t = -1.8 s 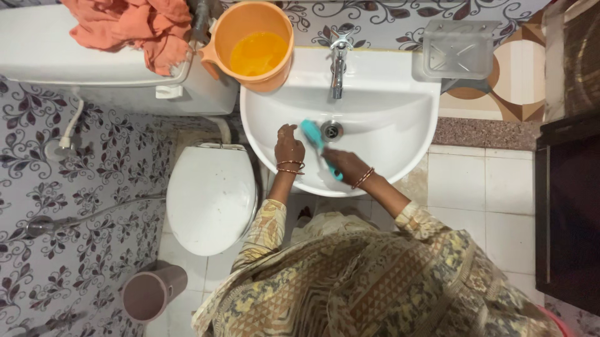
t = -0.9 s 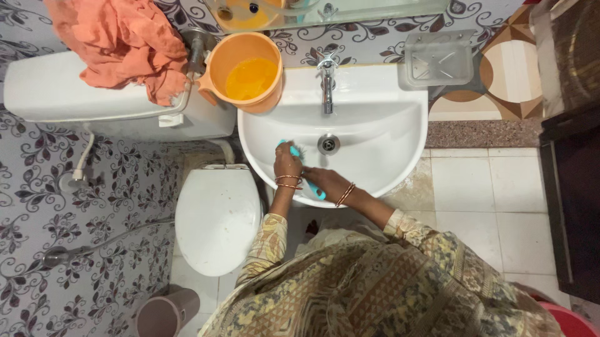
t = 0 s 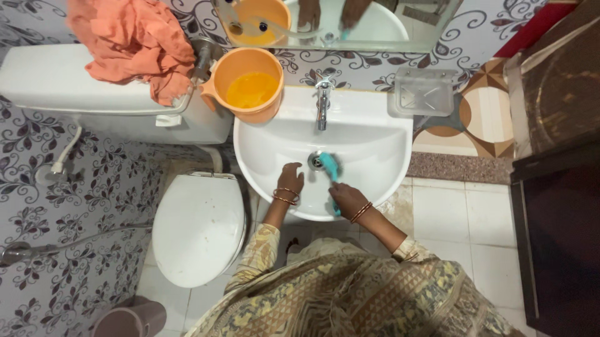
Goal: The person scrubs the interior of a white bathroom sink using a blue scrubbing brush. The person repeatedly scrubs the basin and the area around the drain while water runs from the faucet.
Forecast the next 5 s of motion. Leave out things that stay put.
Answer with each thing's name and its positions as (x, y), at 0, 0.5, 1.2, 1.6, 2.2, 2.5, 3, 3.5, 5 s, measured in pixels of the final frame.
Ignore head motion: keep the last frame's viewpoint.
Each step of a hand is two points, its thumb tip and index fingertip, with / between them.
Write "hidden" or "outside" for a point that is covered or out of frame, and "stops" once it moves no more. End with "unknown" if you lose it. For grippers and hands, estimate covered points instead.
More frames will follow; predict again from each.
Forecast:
turquoise scrubbing brush: (333, 181) (332, 191) (346, 187) (330, 186) (313, 162) (311, 162) (303, 162) (304, 168) (300, 173)
left hand: (304, 171)/(302, 162) (309, 174)/(304, 167) (314, 177)/(308, 171) (313, 179)/(308, 173) (315, 176)/(317, 165) (311, 174)/(314, 165) (312, 169)/(302, 161) (317, 177)/(306, 172) (310, 182)/(304, 176)
right hand: (339, 205)/(332, 195) (338, 212)/(334, 203) (348, 210)/(347, 200) (334, 209)/(328, 193) (318, 171)/(319, 156) (318, 173)/(316, 158) (344, 181)/(344, 167) (344, 176)/(344, 163) (339, 169)/(340, 159)

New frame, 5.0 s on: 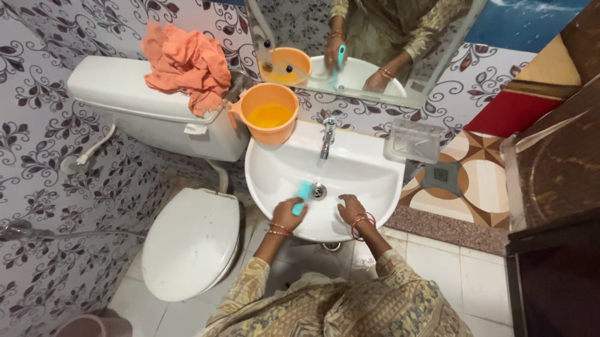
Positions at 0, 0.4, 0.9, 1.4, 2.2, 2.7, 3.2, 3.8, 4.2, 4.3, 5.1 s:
turquoise scrubbing brush: (301, 198) (303, 198) (328, 209) (315, 203) (313, 203) (297, 195) (302, 205) (299, 204) (302, 201) (300, 203) (309, 203)
left hand: (309, 207)/(304, 202) (311, 207)/(307, 202) (325, 222)/(324, 214) (320, 214)/(318, 207) (317, 214)/(315, 207) (306, 207)/(303, 201) (305, 217)/(303, 211) (306, 217)/(303, 209) (308, 218)/(306, 209) (306, 212)/(303, 207) (313, 216)/(310, 209)

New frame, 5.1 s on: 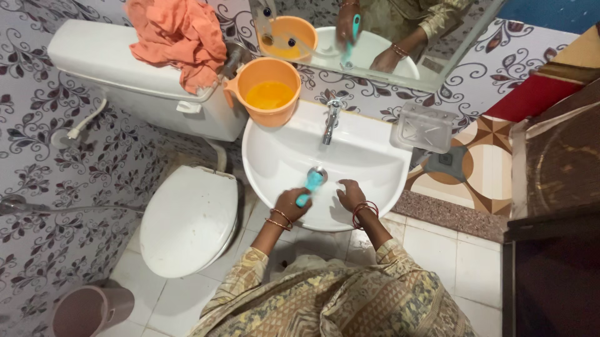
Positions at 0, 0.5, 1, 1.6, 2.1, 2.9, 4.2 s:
turquoise scrubbing brush: (308, 188) (321, 198) (309, 190) (316, 193) (312, 192) (297, 196) (297, 186)
left hand: (312, 202)/(309, 194) (320, 208)/(320, 200) (318, 206)/(317, 197) (313, 208)/(314, 181) (293, 193)/(290, 173) (291, 186)/(289, 173) (293, 183)/(293, 174)
right hand: (337, 191)/(339, 182) (335, 190)/(336, 180) (333, 192)/(334, 181) (324, 214)/(315, 199) (314, 209)/(307, 198) (310, 213)/(300, 200) (302, 208)/(297, 193)

